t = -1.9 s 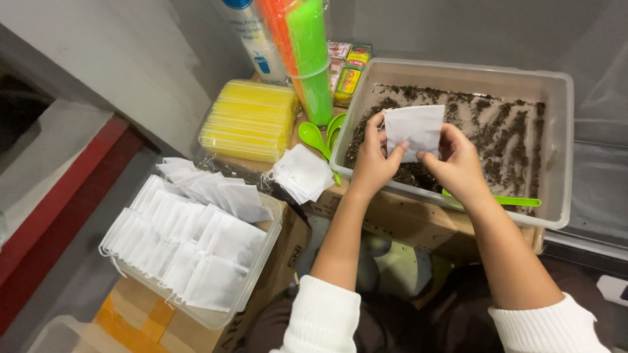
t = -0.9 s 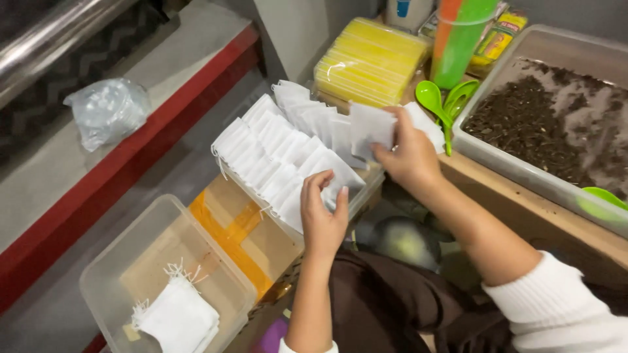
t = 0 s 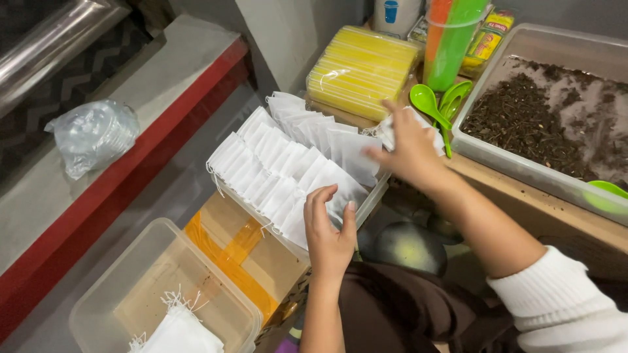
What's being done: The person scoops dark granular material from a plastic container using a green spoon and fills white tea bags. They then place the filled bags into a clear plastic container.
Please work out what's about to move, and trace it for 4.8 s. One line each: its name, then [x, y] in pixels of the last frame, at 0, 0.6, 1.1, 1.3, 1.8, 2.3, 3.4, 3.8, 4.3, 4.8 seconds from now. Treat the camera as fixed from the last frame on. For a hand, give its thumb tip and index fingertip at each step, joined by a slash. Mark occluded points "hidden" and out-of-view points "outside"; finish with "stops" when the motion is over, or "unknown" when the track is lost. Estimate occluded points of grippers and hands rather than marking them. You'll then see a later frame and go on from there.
white tea bag: [420, 126] [405, 130] [415, 138] [441, 151] [597, 138] [605, 137] [618, 130] [621, 129] [625, 121] [621, 116]
left hand: [347, 203]/[336, 187] [386, 191]/[384, 178] [411, 160]/[415, 155] [430, 151]/[422, 167] [593, 131]/[599, 120] [590, 104]/[596, 102] [616, 111]/[618, 113] [623, 108]/[622, 111] [620, 108]/[618, 110] [609, 80]/[598, 60]
right hand: [367, 154]/[383, 101] [420, 151]/[418, 154] [433, 137]/[435, 134] [445, 193]/[450, 192] [627, 120]/[626, 111] outside outside outside outside outside

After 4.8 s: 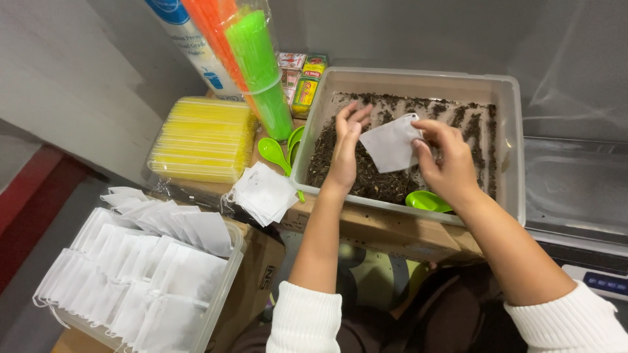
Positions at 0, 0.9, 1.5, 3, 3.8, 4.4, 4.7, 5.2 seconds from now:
white tea bag: [391, 143] [393, 152] [391, 151] [371, 147] [372, 147] [374, 146] [377, 150] [376, 155]
green plastic spoon: [438, 203] [438, 203] [438, 203] [431, 160] [417, 169] [428, 159] [438, 145] [408, 129]
left hand: [358, 125]/[358, 103] [391, 166]/[393, 140] [386, 167]/[390, 130] [378, 157]/[367, 129] [379, 160]/[366, 128] [380, 161]/[361, 126] [383, 162]/[368, 135] [382, 167]/[369, 138]
right hand: [417, 145]/[414, 125] [404, 169]/[391, 133] [400, 171]/[393, 129] [434, 147]/[446, 153] [429, 156]/[425, 165] [453, 139]/[444, 147] [463, 121]/[455, 132] [423, 100]/[420, 112]

